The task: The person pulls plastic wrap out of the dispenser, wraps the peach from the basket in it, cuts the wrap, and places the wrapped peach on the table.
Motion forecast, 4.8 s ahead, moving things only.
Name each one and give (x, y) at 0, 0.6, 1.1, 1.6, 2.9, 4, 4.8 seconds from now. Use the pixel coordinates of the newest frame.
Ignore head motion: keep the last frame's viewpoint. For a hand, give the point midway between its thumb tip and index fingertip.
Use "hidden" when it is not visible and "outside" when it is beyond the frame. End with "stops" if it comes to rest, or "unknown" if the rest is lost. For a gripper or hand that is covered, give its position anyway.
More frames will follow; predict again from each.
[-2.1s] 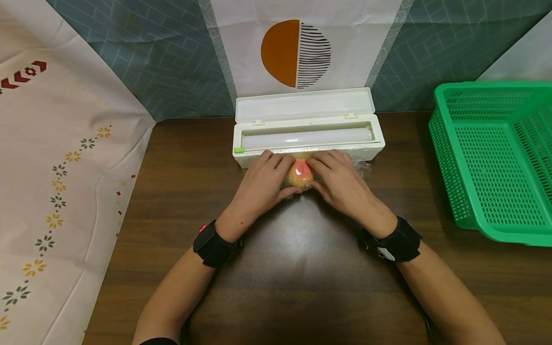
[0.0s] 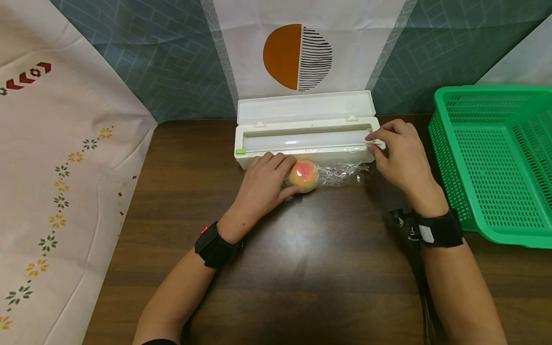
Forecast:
left hand: (296, 176) (298, 176) (298, 173) (262, 151) (247, 157) stops

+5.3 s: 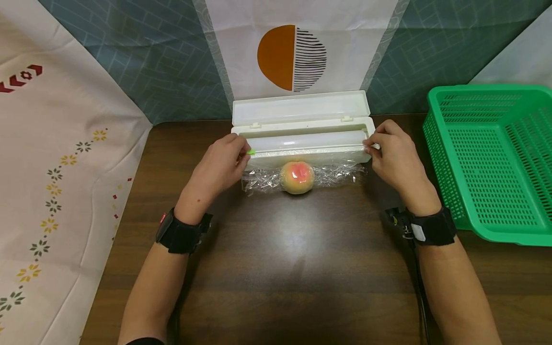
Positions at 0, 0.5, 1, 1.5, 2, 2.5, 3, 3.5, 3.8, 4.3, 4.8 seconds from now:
green cutter slider: (251, 152) (256, 151) (261, 152) (268, 150) (277, 149) (286, 149) (295, 149) (300, 149) (302, 148) (305, 148) (309, 148)
left hand: (246, 155) (252, 154) (256, 154) (263, 153) (273, 152) (282, 151) (290, 150) (295, 149) (298, 149) (301, 148) (305, 148)

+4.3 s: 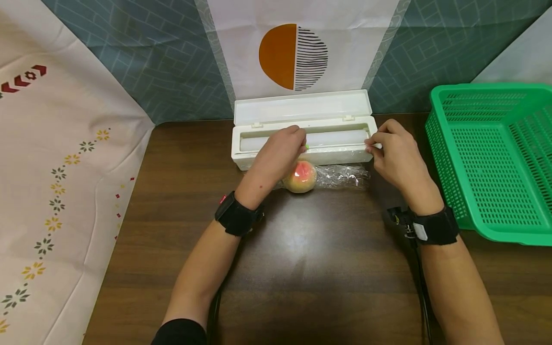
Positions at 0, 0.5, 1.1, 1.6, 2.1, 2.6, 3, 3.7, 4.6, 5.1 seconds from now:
green cutter slider: (306, 148) (310, 147) (320, 146) (331, 146) (340, 146) hidden hidden hidden hidden hidden
left hand: (303, 148) (307, 147) (317, 146) (328, 146) (337, 145) (342, 144) (345, 143) (359, 141) (362, 141) (366, 140)

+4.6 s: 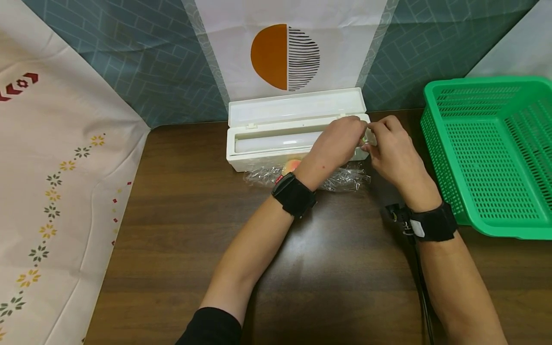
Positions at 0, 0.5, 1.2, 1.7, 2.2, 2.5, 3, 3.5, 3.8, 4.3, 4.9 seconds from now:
yellow-pink peach: (292, 170) (292, 170) (292, 170) (292, 170) (292, 170) (292, 170) (304, 176) (302, 176) (301, 178) (302, 180) (298, 185)
clear plastic wrap sheet: (332, 180) (332, 180) (332, 180) (332, 180) (332, 180) (332, 180) (325, 178) (322, 177) (321, 179) (320, 179) (313, 187)
left hand: (356, 139) (360, 138) (366, 137) (359, 138) (322, 135) (310, 151) (308, 174) (301, 178) (299, 181) (301, 182) (297, 185)
right hand: (366, 135) (366, 137) (370, 138) (365, 140) (362, 138) (361, 138) (361, 138) (360, 139) (361, 138) (349, 138) (301, 184)

